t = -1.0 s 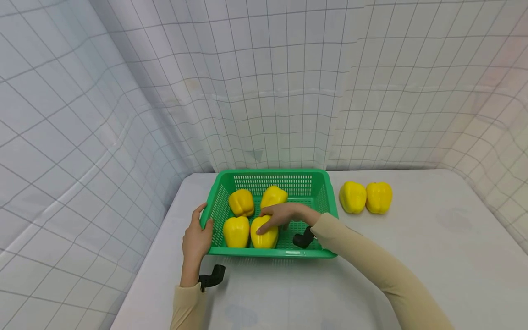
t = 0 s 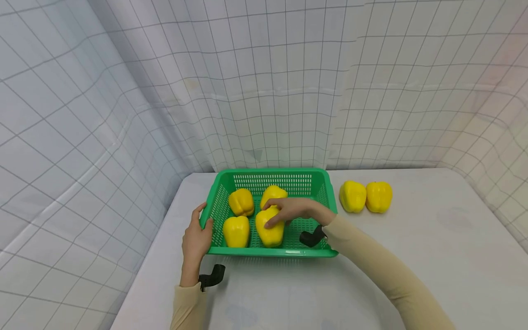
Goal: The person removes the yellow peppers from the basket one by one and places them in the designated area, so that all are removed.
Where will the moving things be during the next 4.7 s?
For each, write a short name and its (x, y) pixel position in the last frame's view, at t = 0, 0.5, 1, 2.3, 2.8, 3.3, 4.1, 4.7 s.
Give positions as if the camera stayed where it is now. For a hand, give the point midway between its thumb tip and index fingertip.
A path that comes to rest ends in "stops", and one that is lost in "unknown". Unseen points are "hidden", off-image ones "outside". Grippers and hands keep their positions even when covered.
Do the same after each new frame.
yellow bell pepper: (270, 226) (275, 220) (283, 210) (335, 194) (360, 194) (374, 197) (396, 198) (408, 198)
right hand: (255, 219) (262, 211) (273, 199) (327, 181) (353, 181) (369, 185) (394, 187) (407, 188)

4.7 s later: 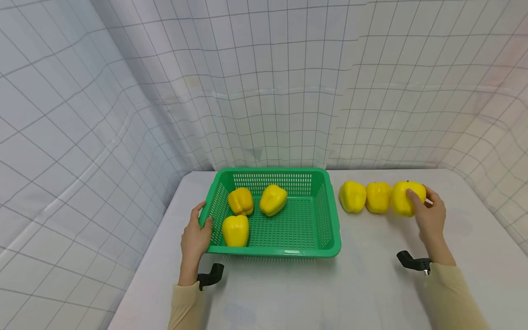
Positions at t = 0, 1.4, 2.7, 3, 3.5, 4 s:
right hand: (408, 188) (408, 191) (407, 190) (408, 190) (412, 187) (390, 178)

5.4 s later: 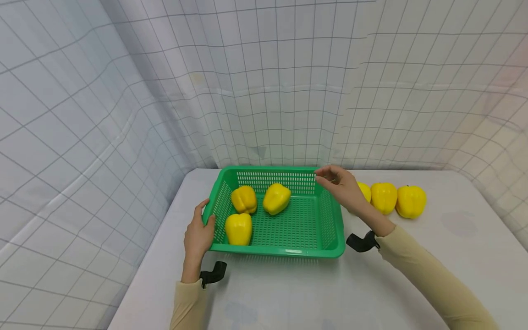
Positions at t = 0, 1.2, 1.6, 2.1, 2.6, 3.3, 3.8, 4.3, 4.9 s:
yellow bell pepper: (277, 199) (277, 199) (276, 199) (276, 199) (274, 201) (274, 203) (277, 200) (280, 192) (287, 186)
right hand: (308, 177) (273, 185) (272, 191) (273, 190) (270, 191) (266, 195) (269, 189) (273, 184) (281, 177)

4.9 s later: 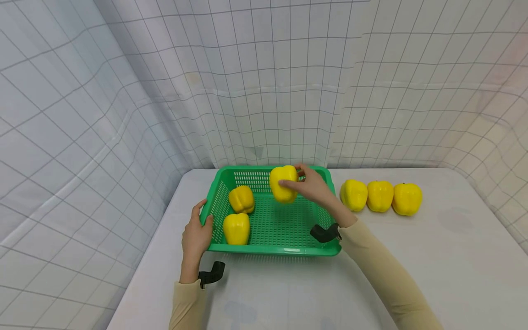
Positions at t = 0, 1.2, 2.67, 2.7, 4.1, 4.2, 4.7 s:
yellow bell pepper: (284, 184) (344, 195) (360, 225) stops
right hand: (278, 175) (339, 184) (356, 216) (356, 216) (360, 217) (361, 216) (368, 209)

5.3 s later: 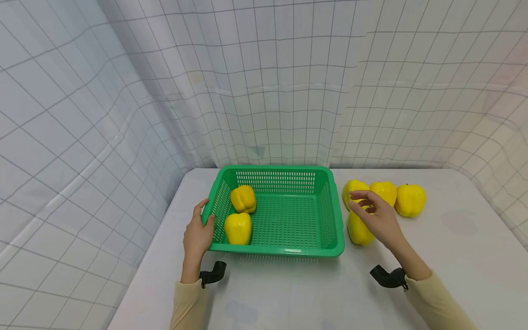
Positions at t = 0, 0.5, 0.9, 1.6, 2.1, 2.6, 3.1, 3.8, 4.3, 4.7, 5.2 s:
right hand: (342, 199) (309, 194) (286, 193) (251, 201) (239, 208) (230, 217) (226, 220) (223, 222) (225, 223) (227, 223) (229, 220)

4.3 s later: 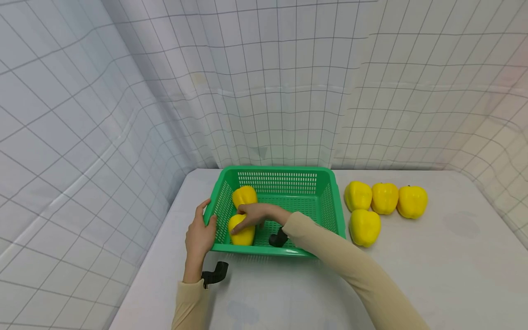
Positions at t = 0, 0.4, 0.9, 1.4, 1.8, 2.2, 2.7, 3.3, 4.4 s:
yellow bell pepper: (242, 230) (244, 230) (246, 227) (248, 220) (253, 213) (260, 206) (275, 202) (308, 201) (372, 209)
right hand: (226, 223) (229, 223) (230, 220) (234, 211) (238, 205) (247, 197) (265, 192) (298, 191) (366, 199)

